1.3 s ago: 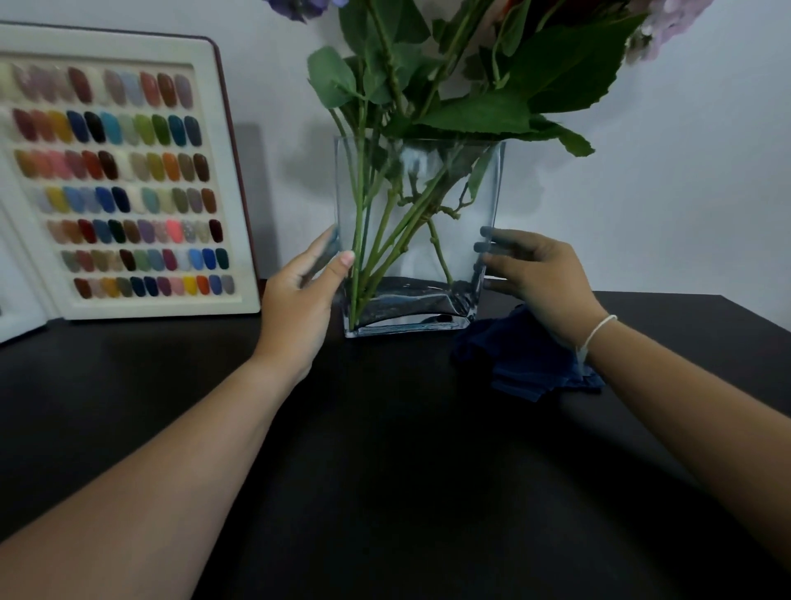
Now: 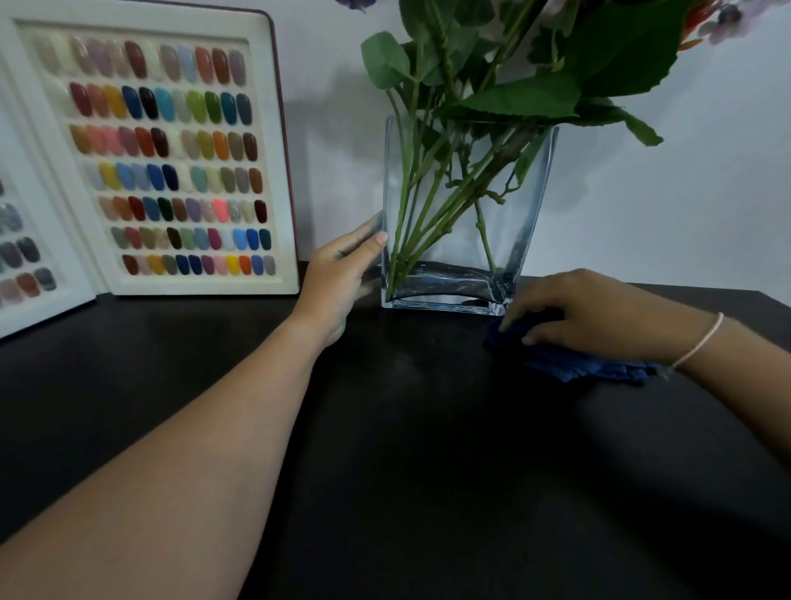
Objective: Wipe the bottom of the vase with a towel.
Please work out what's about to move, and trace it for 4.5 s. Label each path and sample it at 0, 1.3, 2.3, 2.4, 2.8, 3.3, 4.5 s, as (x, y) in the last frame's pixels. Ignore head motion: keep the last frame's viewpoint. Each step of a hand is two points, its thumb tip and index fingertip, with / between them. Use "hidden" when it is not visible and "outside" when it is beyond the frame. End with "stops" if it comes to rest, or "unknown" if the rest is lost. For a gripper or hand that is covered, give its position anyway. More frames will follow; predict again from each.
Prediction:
dark blue towel: (562, 355) (464, 326) (492, 330) (525, 333) (579, 348) (622, 385) outside
left hand: (384, 237)/(385, 215) (383, 239)/(384, 217) (384, 240)/(387, 219) (383, 240)/(386, 219) (384, 241)/(388, 218) (366, 253)/(362, 229) unknown
right hand: (516, 340)/(493, 329) (410, 302)/(391, 290) (439, 300)/(420, 289) (472, 305)/(453, 293) (526, 309)/(504, 301) (579, 324)/(562, 312) unknown

